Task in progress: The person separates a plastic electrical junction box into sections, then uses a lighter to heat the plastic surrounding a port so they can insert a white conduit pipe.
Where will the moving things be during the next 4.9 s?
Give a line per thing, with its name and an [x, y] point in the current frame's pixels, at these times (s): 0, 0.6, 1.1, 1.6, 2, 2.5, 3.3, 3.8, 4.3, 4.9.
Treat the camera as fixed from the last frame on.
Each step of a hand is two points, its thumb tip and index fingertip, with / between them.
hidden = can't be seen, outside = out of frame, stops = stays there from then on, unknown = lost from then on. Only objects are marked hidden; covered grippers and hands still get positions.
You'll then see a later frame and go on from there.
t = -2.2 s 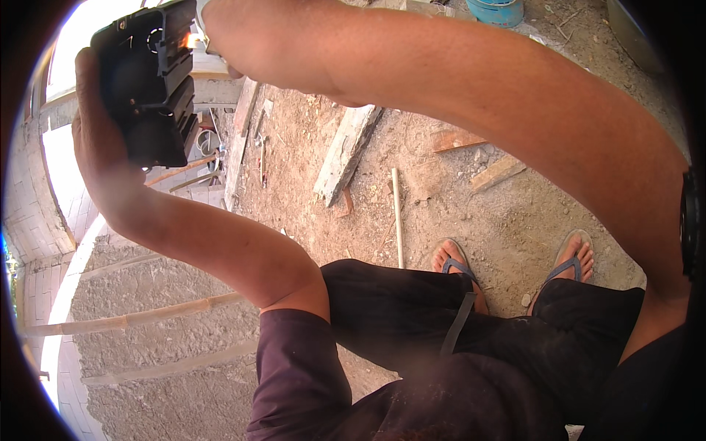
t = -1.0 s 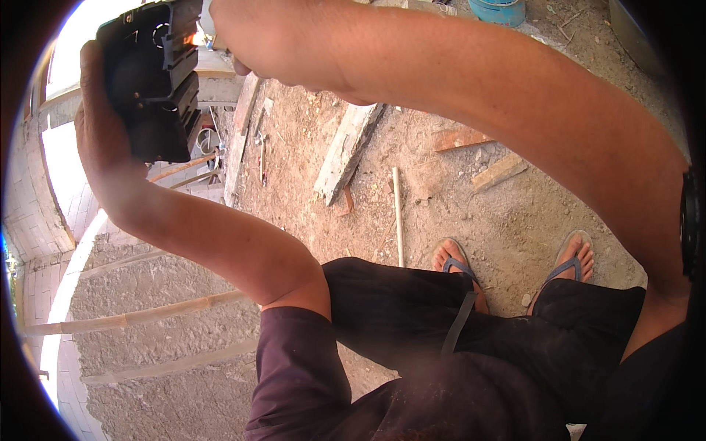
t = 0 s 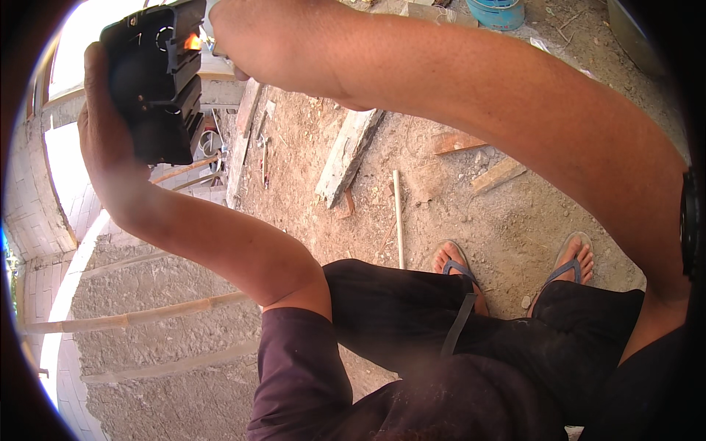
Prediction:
black plastic junction box section: [151, 55] [165, 52] [206, 132] [342, 309] [336, 305] [320, 288] [365, 281] [362, 281] [359, 278] [365, 282]
black plastic junction box section: [165, 130] [184, 122] [219, 174] [364, 322] [359, 319] [339, 308] [390, 285] [385, 282] [383, 279] [391, 278]
purple lighter: [211, 44] [255, 28] [363, 57] [411, 246] hidden hidden [310, 179] [313, 196] [314, 187] [317, 192]
white conduit pipe: [399, 220] [399, 220] [399, 220] [399, 220] [354, 276] [308, 175] [325, 232] [315, 247] [322, 243] [317, 247]
left hand: [96, 48]/[127, 63] [147, 34]/[165, 60] [169, 129]/[199, 134] [328, 315]/[348, 307] [318, 311]/[337, 299] [299, 301]/[319, 279] [355, 286]/[380, 276] [353, 285]/[378, 274] [353, 279]/[372, 272] [362, 278]/[376, 275]
right hand: [249, 55]/[230, 51] outside/[277, 17] [334, 79]/[357, 88] [415, 242]/[409, 238] [392, 239]/[394, 238] [384, 89]/[371, 82] [295, 179]/[305, 187] [298, 196]/[305, 201] [301, 188]/[307, 193] [303, 191]/[308, 198]

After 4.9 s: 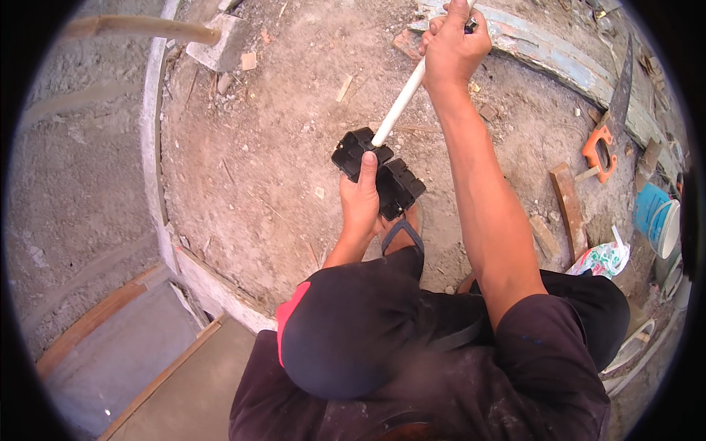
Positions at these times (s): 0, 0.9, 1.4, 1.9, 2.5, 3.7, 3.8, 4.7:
black plastic junction box section: [360, 152] [359, 147] [370, 153] [356, 167] [314, 170] [267, 217] [270, 215] [254, 231]
black plastic junction box section: [399, 187] [399, 181] [410, 173] [391, 194] [342, 190] [298, 253] [299, 253] [295, 242]
purple lighter: [470, 25] [456, 54] [453, 33] [429, 27] [435, 88] hidden hidden hidden
white conduit pipe: [410, 88] [406, 93] [401, 89] [382, 98] [375, 70] [392, 63] [391, 60] [387, 72]
left hand: [367, 151]/[377, 155] [386, 147]/[359, 138] [344, 137]/[357, 132] [329, 139]/[351, 145] [288, 148]/[294, 156] [235, 196]/[255, 202] [238, 192]/[259, 201] [228, 234]/[240, 215]
right hand: outside/[444, 8] [451, 32]/[437, 45] [436, 13]/[422, 23] [413, 9]/[406, 22] [414, 88]/[431, 69] [324, 155]/[330, 138] [322, 155]/[327, 137] [310, 160]/[331, 149]

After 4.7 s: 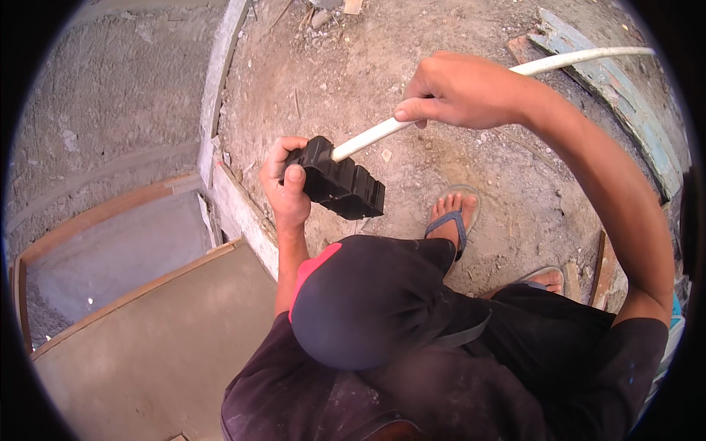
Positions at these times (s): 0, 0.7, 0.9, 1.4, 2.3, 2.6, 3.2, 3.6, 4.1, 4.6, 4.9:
black plastic junction box section: [320, 169] [330, 167] [335, 167] [341, 168] [357, 155] [369, 148] [375, 142] [374, 141] [377, 145] [379, 141] [342, 112]
black plastic junction box section: [359, 194] [362, 199] [363, 199] [373, 203] [377, 198] [389, 190] [395, 184] [392, 182] [394, 187] [398, 181] [359, 135]
white conduit pipe: [516, 72] [508, 73] [495, 73] [507, 76] [505, 67] [518, 63] [519, 64] [518, 63] [518, 67] [517, 61] [515, 27]
left hand: [294, 162]/[309, 148] [317, 147]/[321, 149] [310, 138]/[321, 149] [313, 139]/[337, 140] [326, 125]/[346, 126] [318, 125]/[366, 120] [328, 117]/[371, 120] [324, 116]/[372, 119] [328, 117]/[374, 123] [327, 117]/[370, 115] [359, 143]/[321, 85]
right hand: [407, 120]/[428, 118] [426, 121]/[424, 108] [415, 115]/[417, 103] [431, 118]/[434, 111] [434, 107]/[428, 97] [444, 103]/[442, 99] [447, 102]/[445, 91] [443, 102]/[441, 93] [453, 112]/[449, 100] [452, 107]/[448, 97] [436, 68]/[430, 54]

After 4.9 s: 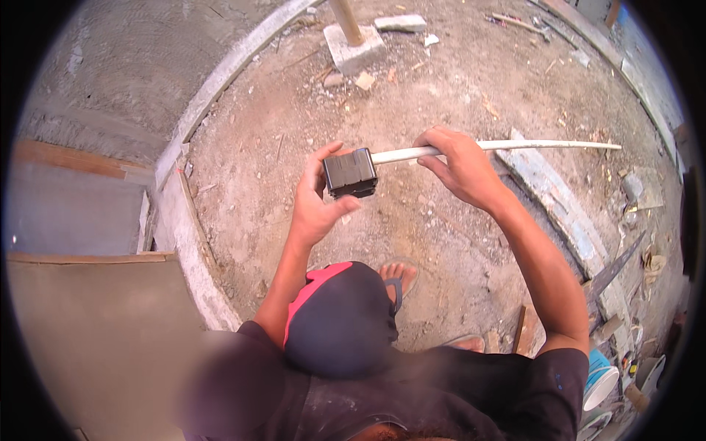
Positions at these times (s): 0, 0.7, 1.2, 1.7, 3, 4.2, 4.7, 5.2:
black plastic junction box section: [350, 170] outside [362, 49] [369, 75] [311, 91] [370, 49] [418, 55] [417, 68]
black plastic junction box section: [355, 192] [405, 117] [374, 150] [390, 161] [359, 167] [475, 74] [514, 78] [516, 86]
white conduit pipe: [491, 144] [646, 131] [645, 144] [629, 135] [646, 155] [627, 229] stops
left hand: [359, 197]/[337, 142] [296, 5]/outside [284, 63]/[362, 34] [298, 42]/[367, 46] [191, 72]/[336, 38] [231, 54]/[328, 7] [483, 133]/outside [467, 110]/[384, 12]
right hand: [424, 160]/[424, 148] [527, 52]/[512, 38] [508, 70]/[491, 50] [495, 78]/[482, 69] [488, 86]/[472, 54] [492, 89]/[487, 35] [543, 30]/[494, 36] [496, 139]/[501, 17]

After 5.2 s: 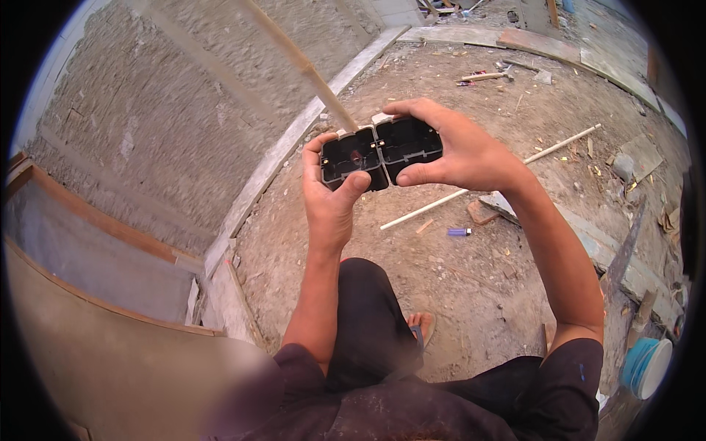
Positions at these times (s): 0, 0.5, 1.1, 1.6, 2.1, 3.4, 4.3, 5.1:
black plastic junction box section: [352, 160] [368, 156] [374, 155] [350, 155] [400, 172] [359, 166] [343, 171] [350, 242]
black plastic junction box section: [409, 147] [428, 140] [441, 143] [458, 122] [446, 107] [407, 139] [437, 147] [474, 263]
left hand: [372, 172]/[336, 134] [404, 175]/[356, 130] [416, 179]/[361, 127] [384, 187]/[332, 118] [414, 203]/[386, 122] [349, 149]/[350, 143] [300, 150]/[358, 136] [322, 221]/[337, 226]
right hand: [405, 181]/[392, 110] [424, 168]/[408, 123] [437, 170]/[418, 120] [452, 157]/[438, 95] [438, 131]/[435, 77] [409, 174]/[413, 101] [454, 186]/[431, 118] [503, 209]/[504, 197]

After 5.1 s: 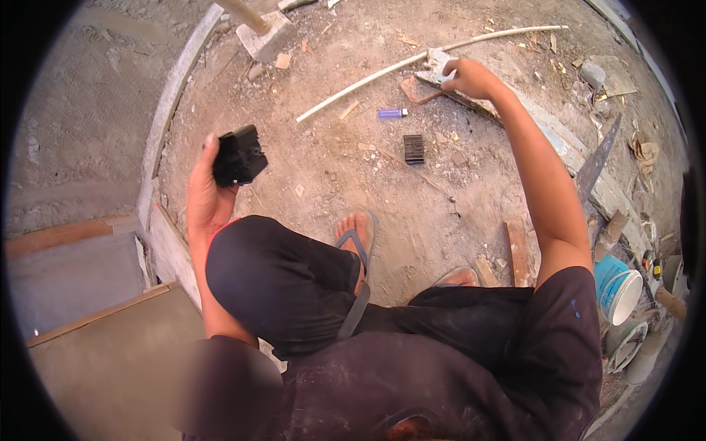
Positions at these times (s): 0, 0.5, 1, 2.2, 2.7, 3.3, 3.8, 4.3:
black plastic junction box section: [239, 157] [347, 177] [334, 187] [324, 186] stops
black plastic junction box section: [414, 149] [414, 149] [414, 149] [326, 97] [304, 51] [304, 92] [326, 120] [354, 158]
purple lighter: [392, 112] [392, 112] [378, 111] [330, 73] outside [358, 61] [358, 83] [367, 131]
left hand: [209, 137]/[232, 135] [331, 164]/[348, 175] [320, 178]/[337, 181] [265, 70]/[273, 51] [310, 0]/[323, 26] [322, 30]/[328, 35] [313, 110]/[327, 112] [331, 154]/[328, 155]
right hand: [446, 86]/[447, 74] [466, 91]/[466, 90] [394, 112]/[391, 107] [350, 96]/[358, 78] [343, 31]/[405, 36] [361, 32]/[395, 25] [348, 105]/[371, 99] [364, 149]/[380, 150]

